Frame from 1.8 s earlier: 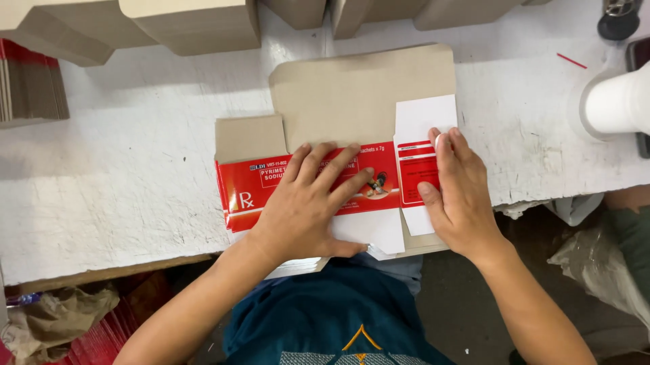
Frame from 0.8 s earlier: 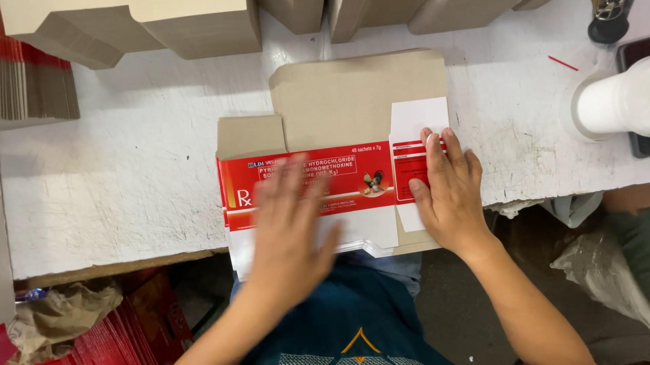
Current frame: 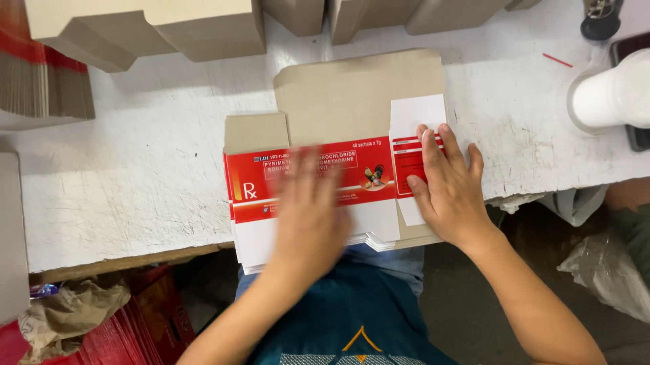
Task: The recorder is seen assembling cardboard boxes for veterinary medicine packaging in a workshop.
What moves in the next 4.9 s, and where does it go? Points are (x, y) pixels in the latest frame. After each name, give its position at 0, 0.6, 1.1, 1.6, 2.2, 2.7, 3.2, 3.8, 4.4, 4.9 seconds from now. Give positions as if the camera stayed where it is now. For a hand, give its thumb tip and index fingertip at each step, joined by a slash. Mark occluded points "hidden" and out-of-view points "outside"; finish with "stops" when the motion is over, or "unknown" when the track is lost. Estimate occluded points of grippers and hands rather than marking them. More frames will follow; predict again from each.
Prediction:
red and white medicine carton blank: (343, 160) (321, 170) (321, 170) hidden hidden hidden hidden hidden hidden hidden
red and white medicine carton blank: hidden outside (306, 52) (331, 162) (319, 165) (359, 153) (358, 150) (365, 152) (370, 151) (357, 152)
left hand: (346, 210)/(336, 160) (410, 208)/(403, 158) (404, 198)/(394, 147) (388, 205)/(390, 179) (307, 226)/(296, 178) (284, 220)/(267, 175) (292, 212)/(269, 162) (360, 240)/(357, 151) (366, 242)/(359, 149) (361, 239)/(363, 158)
right hand: (411, 178)/(429, 130) outside (429, 121)/(409, 98) (404, 171)/(417, 123) (407, 162)/(427, 111) (391, 185)/(427, 112) (388, 190)/(423, 113) (621, 112)/outside (620, 122)/outside (471, 171)/(459, 150)

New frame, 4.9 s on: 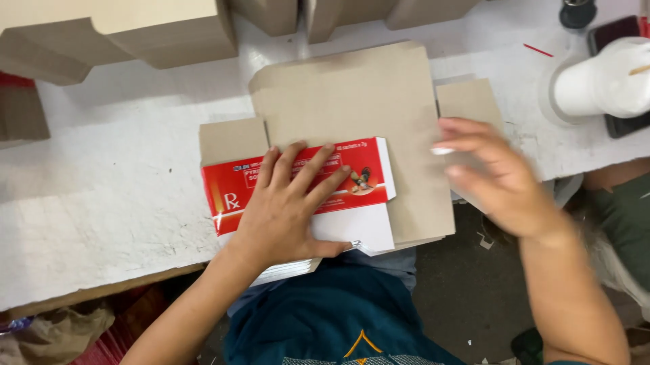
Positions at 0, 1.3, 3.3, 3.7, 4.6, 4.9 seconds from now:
red and white medicine carton blank: (337, 160) (341, 159) (326, 179) hidden hidden hidden
red and white medicine carton blank: hidden hidden (272, 20) (311, 186) (340, 166) (339, 165)
left hand: (348, 250)/(344, 167) (343, 253)/(342, 171) (398, 222)/(386, 170) (387, 224)/(386, 193) (279, 240)/(252, 187) (281, 235)/(255, 190)
right hand: (453, 173)/(439, 153) (528, 172)/(530, 129) (457, 59)/(427, 16) (403, 191)/(410, 143) (413, 148)/(433, 92) (376, 181)/(407, 105)

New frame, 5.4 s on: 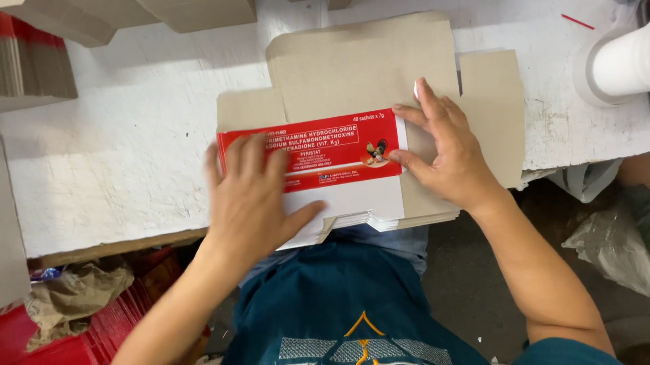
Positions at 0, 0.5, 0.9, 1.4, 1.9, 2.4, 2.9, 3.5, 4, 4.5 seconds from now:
red and white medicine carton blank: (357, 136) (350, 131) (350, 130) (354, 126) (339, 123) (337, 120) (336, 134) (321, 174) (321, 174) hidden
red and white medicine carton blank: hidden hidden hidden hidden hidden hidden hidden outside (306, 27) (322, 148)
left hand: (321, 211)/(290, 151) (357, 226)/(350, 141) (360, 229)/(350, 147) (357, 228)/(351, 144) (351, 228)/(349, 143) (351, 228)/(348, 142) (406, 205)/(390, 140) (420, 193)/(413, 138) (418, 195)/(409, 142) (404, 197)/(405, 170)
right hand: (389, 158)/(421, 81) (432, 135)/(421, 102) (429, 134)/(406, 122) (471, 182)/(444, 167) (445, 155)/(465, 99) (417, 156)/(443, 101) (414, 154)/(438, 100) outside (461, 91)/(424, 53) (416, 147)/(421, 94)

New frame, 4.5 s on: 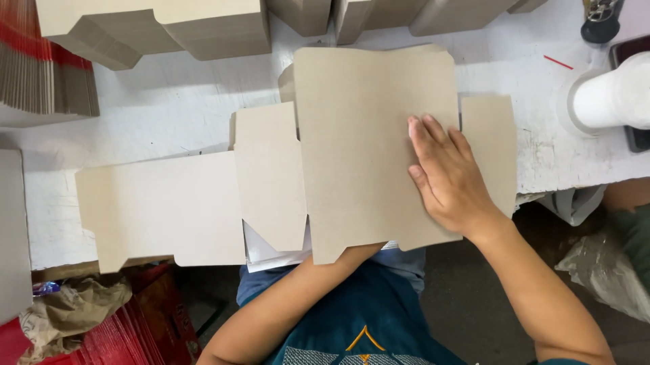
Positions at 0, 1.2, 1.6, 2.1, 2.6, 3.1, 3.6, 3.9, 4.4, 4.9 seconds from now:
red and white medicine carton blank: (325, 167) (355, 160) (359, 164) (366, 159) (366, 159) (358, 159) (358, 158) (359, 159) (362, 156) (348, 156)
left hand: (401, 214)/(402, 189) (291, 229)/(274, 185) (347, 221)/(324, 154) (359, 251)/(359, 155) (364, 246)/(358, 155) (358, 242)/(360, 166) (359, 245)/(359, 168) (362, 246)/(360, 169) (359, 243)/(359, 168) (356, 245)/(358, 169)
right hand: (412, 167)/(416, 121) (389, 188)/(419, 111) (390, 187)/(414, 112) (597, 115)/outside (608, 135)/outside (554, 162)/(545, 141) (416, 160)/(405, 152) (419, 164)/(404, 154) (553, 165)/(548, 122) (416, 180)/(436, 131)

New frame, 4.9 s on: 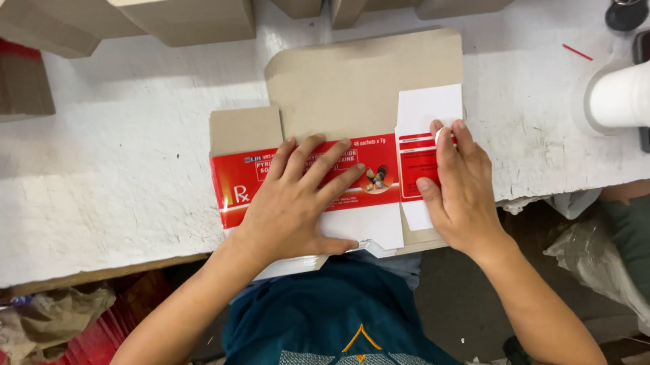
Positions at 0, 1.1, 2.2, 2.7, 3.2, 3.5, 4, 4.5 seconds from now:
red and white medicine carton blank: (345, 152) (344, 166) hidden hidden hidden hidden hidden hidden
red and white medicine carton blank: hidden outside (331, 175) (357, 168) (360, 161) (362, 156) stops
left hand: (354, 250)/(357, 168) (421, 222)/(413, 167) (386, 223)/(385, 190) (285, 245)/(274, 196) (293, 234)/(276, 189) (311, 229)/(287, 178) (361, 254)/(357, 167) (363, 256)/(355, 170)
right hand: (419, 178)/(445, 127) outside (415, 186)/(429, 138) (435, 176)/(470, 112) (399, 194)/(440, 129) (399, 191)/(435, 125) (439, 172)/(423, 141) (440, 197)/(412, 183)

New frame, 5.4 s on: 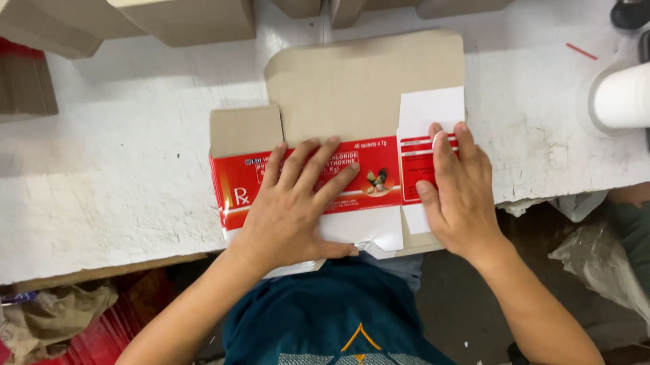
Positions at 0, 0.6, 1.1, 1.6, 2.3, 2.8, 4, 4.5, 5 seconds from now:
red and white medicine carton blank: hidden hidden outside outside (326, 174) (309, 173) (361, 161) stops
left hand: (353, 255)/(354, 164) (379, 254)/(365, 165) (420, 217)/(414, 163) (420, 221)/(412, 167) (408, 219)/(406, 194) (301, 235)/(292, 198) (347, 247)/(348, 152) (355, 254)/(343, 163) (358, 257)/(342, 166)
right hand: (421, 179)/(442, 129) (418, 179)/(438, 130) (444, 41)/outside outside (413, 184)/(424, 133) (408, 175)/(430, 118) (397, 189)/(426, 119) (432, 169)/(415, 141) (429, 163)/(407, 139)

